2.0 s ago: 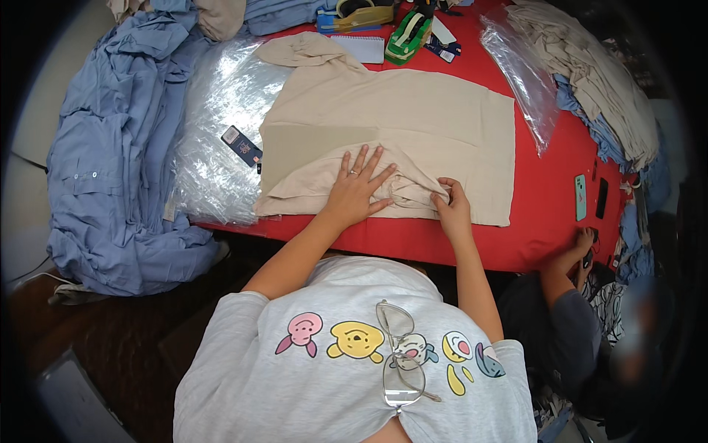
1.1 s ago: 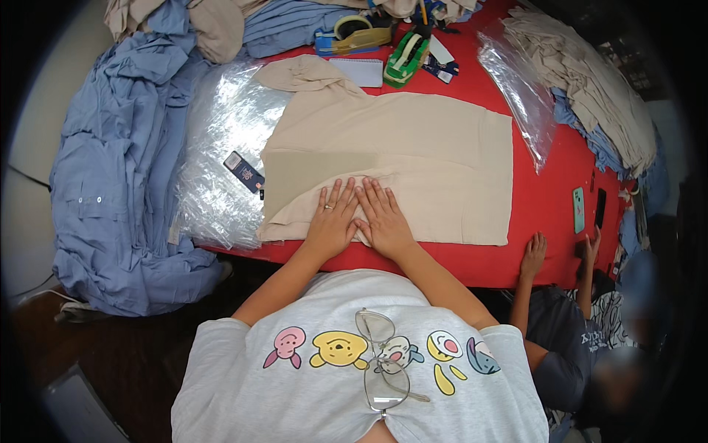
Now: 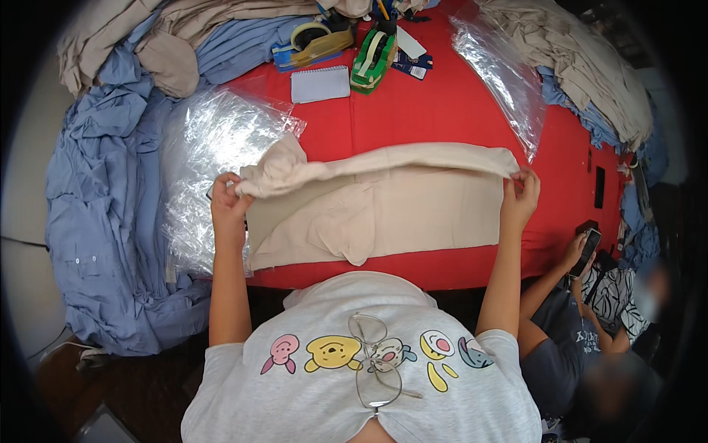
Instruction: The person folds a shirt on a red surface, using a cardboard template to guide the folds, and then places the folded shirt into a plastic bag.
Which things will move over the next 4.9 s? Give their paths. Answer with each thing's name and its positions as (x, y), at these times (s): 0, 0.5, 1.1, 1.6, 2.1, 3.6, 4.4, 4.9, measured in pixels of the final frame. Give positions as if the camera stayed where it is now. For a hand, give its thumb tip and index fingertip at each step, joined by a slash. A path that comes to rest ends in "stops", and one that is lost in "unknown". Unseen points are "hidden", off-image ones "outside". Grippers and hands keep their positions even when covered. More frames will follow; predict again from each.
beige shirt with hang tag: (376, 199) (378, 208) (367, 215) (349, 219) (358, 218) (381, 213) (390, 209) (362, 215)
left hand: (254, 194)/(241, 176) (277, 244)/(269, 230) (290, 249)/(270, 228) (289, 243)/(284, 237) (280, 212)/(275, 208) (381, 223)/(380, 193) (382, 221)/(374, 183) (411, 226)/(405, 188)
right hand: (511, 179)/(514, 176) (503, 218)/(504, 216) (284, 211)/(297, 192) (346, 210)/(348, 209) (434, 206)/(435, 205) (458, 217)/(462, 205) (486, 200)/(492, 195) (440, 214)/(453, 189)

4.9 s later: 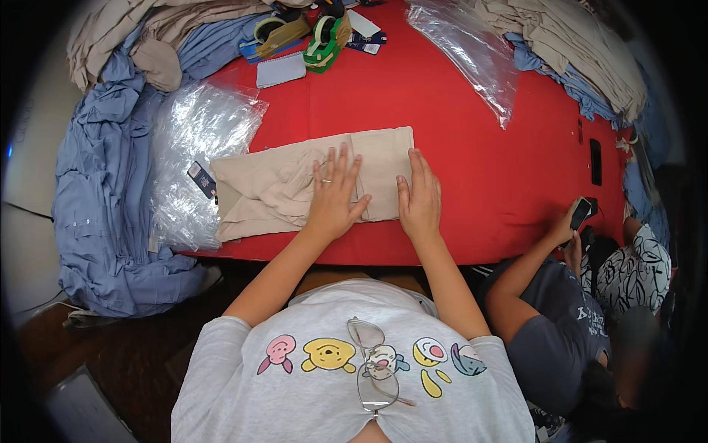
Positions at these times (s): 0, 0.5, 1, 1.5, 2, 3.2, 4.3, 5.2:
beige shirt with hang tag: (315, 184) (315, 184) (298, 185) (260, 189) (270, 191) (268, 194) (268, 192) (225, 190)
left hand: (369, 196)/(357, 156) (401, 194)/(399, 158) (343, 191)/(336, 162) (242, 198)/(252, 191) (239, 191)/(239, 186) (285, 199)/(278, 164) (264, 208)/(256, 171) (186, 166)/(232, 152)
right hand: (397, 180)/(408, 153) (404, 176)/(425, 157) (367, 164)/(379, 150) (256, 221)/(242, 202) (274, 202)/(275, 170) (315, 235)/(296, 208) (298, 180)/(320, 154) (259, 233)/(230, 210)

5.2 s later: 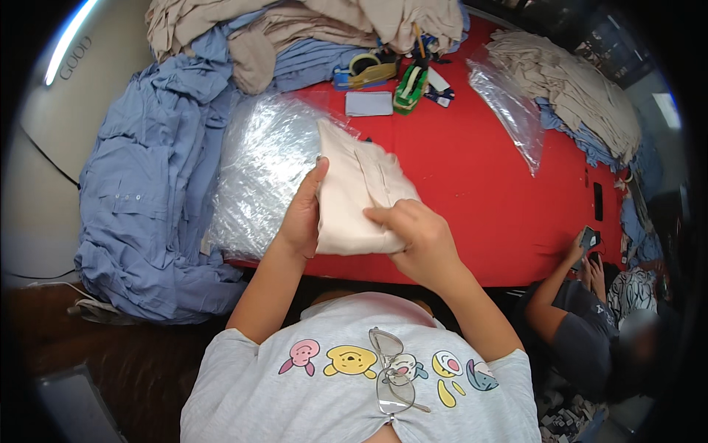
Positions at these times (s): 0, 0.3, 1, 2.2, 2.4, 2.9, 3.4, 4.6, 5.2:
beige shirt with hang tag: (360, 194) (420, 199) (406, 230) (409, 237) (406, 235) (412, 237) (407, 229) (407, 243) (402, 242)
left hand: (324, 162)/(359, 163) (394, 197)/(388, 175) (379, 281)/(376, 283) (405, 194)/(405, 187) (402, 201)/(399, 186) (410, 215)/(414, 206) (407, 243)/(416, 236) (406, 213)/(406, 207) (381, 205)/(377, 193)
right hand: (386, 238)/(369, 212) (411, 271)/(393, 254) (443, 276)/(443, 273) (442, 186)/(441, 188) (433, 180)/(434, 181) (431, 207)/(421, 173) (424, 201)/(415, 187) (414, 181)/(401, 204) (427, 198)/(432, 189)

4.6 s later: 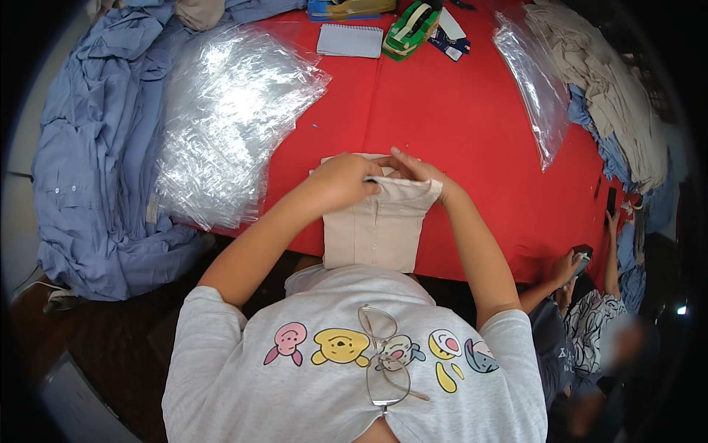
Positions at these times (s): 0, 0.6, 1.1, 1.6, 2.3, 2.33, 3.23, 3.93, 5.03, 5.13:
left hand: (375, 189)/(376, 179) (348, 168)/(346, 151) (315, 250)/(315, 245) (340, 243)/(333, 234) (333, 222)/(319, 206) (326, 223)/(311, 211) (359, 251)/(361, 244) (331, 253)/(329, 245) (382, 193)/(394, 167) (380, 192)/(392, 167)
right hand: (394, 146)/(374, 168) (407, 167)/(416, 156) (419, 247)/(422, 248) (411, 251)/(416, 247) (406, 245)/(416, 235) (411, 243)/(423, 232) (408, 242)/(406, 216) (450, 194)/(456, 183) (377, 215)/(393, 183) (376, 213)/(392, 180)

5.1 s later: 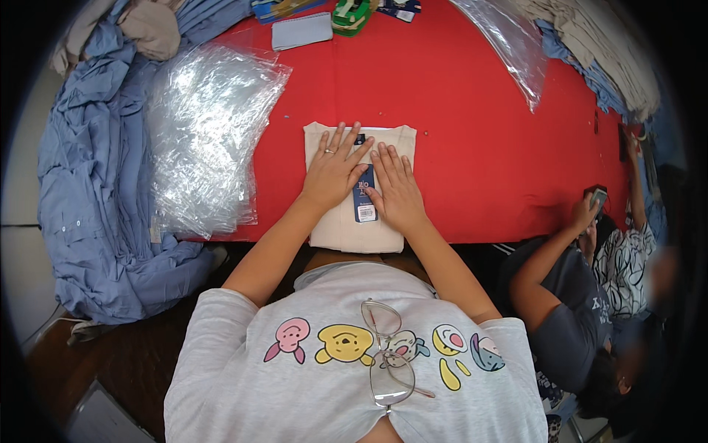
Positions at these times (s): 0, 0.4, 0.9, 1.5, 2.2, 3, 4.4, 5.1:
clear plastic bag: hidden hidden hidden hidden (207, 122) (147, 37) (382, 301) (327, 315)
left hand: (367, 165)/(372, 138) (368, 185)/(362, 144) (355, 228)/(381, 207) (390, 245)/(389, 212) (224, 118)/(201, 108) (157, 106)/(152, 80) (334, 286)/(332, 267) (308, 311)/(298, 307)
right hand: (367, 187)/(375, 151) (443, 242)/(443, 235) (457, 288)/(468, 274) (438, 274)/(444, 262) (425, 252)/(428, 251) (458, 264)/(463, 257) (425, 306)/(422, 305) (352, 322)/(358, 317)

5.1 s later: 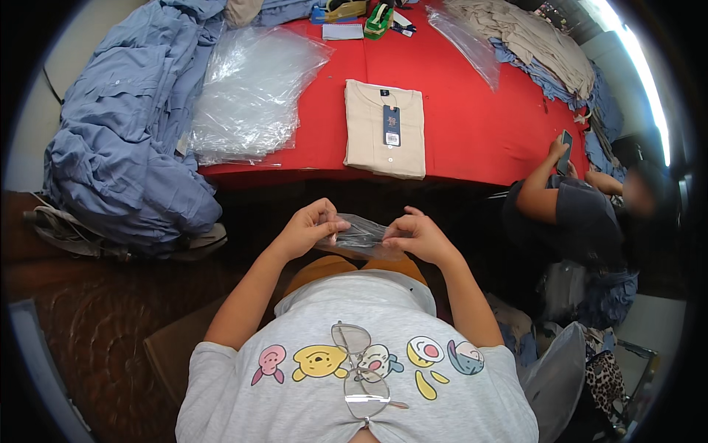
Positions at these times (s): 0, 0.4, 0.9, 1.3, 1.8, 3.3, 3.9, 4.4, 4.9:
clear plastic bag: (361, 236) (391, 210) (374, 182) (378, 173) (382, 179) (386, 183) (387, 195) (391, 184) (385, 176)
left hand: (343, 225)/(331, 224) (367, 205)/(361, 208) (335, 169)/(331, 172) (340, 151)/(334, 153) (346, 169)/(343, 173) (352, 173)/(345, 174) (341, 190)/(340, 187) (350, 161)/(348, 158) (345, 153)/(343, 149)
right hand: (387, 244)/(391, 242) (423, 202)/(424, 199) (413, 168)/(413, 167) (414, 160)/(417, 159) (413, 165)/(414, 164) (413, 162)/(415, 160) (418, 174)/(420, 169) (421, 159)/(423, 156) (417, 152)/(417, 148)

